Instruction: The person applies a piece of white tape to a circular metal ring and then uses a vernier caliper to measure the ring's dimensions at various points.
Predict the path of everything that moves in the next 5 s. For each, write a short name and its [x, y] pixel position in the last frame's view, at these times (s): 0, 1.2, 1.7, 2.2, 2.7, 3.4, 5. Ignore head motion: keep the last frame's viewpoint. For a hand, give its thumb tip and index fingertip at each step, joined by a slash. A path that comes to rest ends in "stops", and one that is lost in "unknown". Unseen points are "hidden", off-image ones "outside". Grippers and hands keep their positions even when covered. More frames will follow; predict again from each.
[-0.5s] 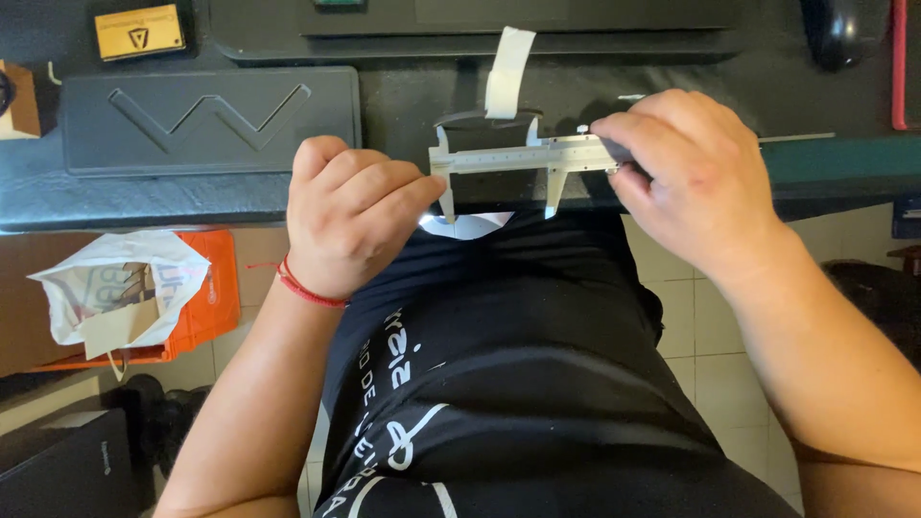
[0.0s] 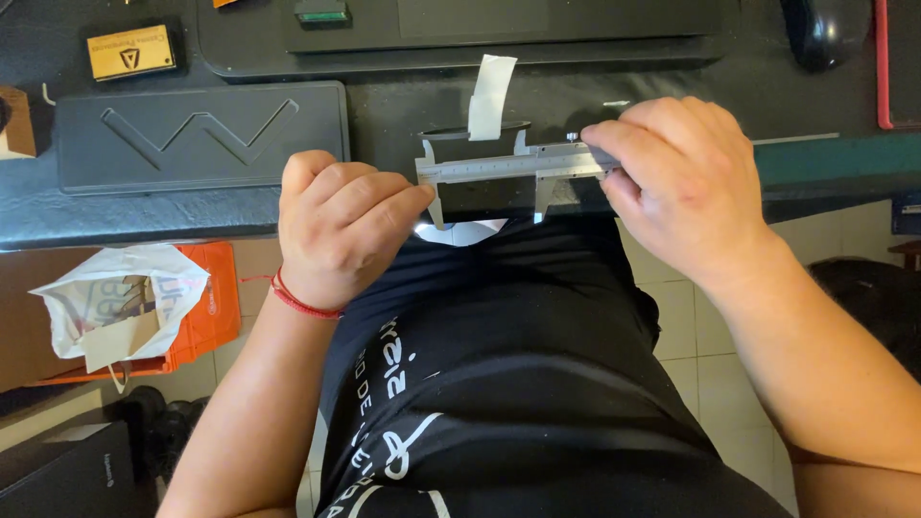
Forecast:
steel vernier caliper: [564, 161] [548, 157] [585, 189] [487, 252] [158, 148] [153, 131] [195, 130]
metal ring with white tape tab: [475, 132] [465, 169] stops
black and white marker pen: hidden [672, 143] [672, 143] [672, 143] [672, 143] [672, 143] [918, 292]
left hand: [412, 186]/[428, 189] [434, 158]/[429, 160] [470, 207]/[498, 207] [397, 275]/[432, 251] [148, 206]/[60, 151] [108, 187]/[103, 149] [513, 335]/[477, 334]
right hand: [621, 149]/[598, 135] [565, 169]/[565, 154] [576, 202]/[557, 178] [528, 273]/[486, 215] [273, 146]/[241, 129] [245, 134]/[222, 132] outside

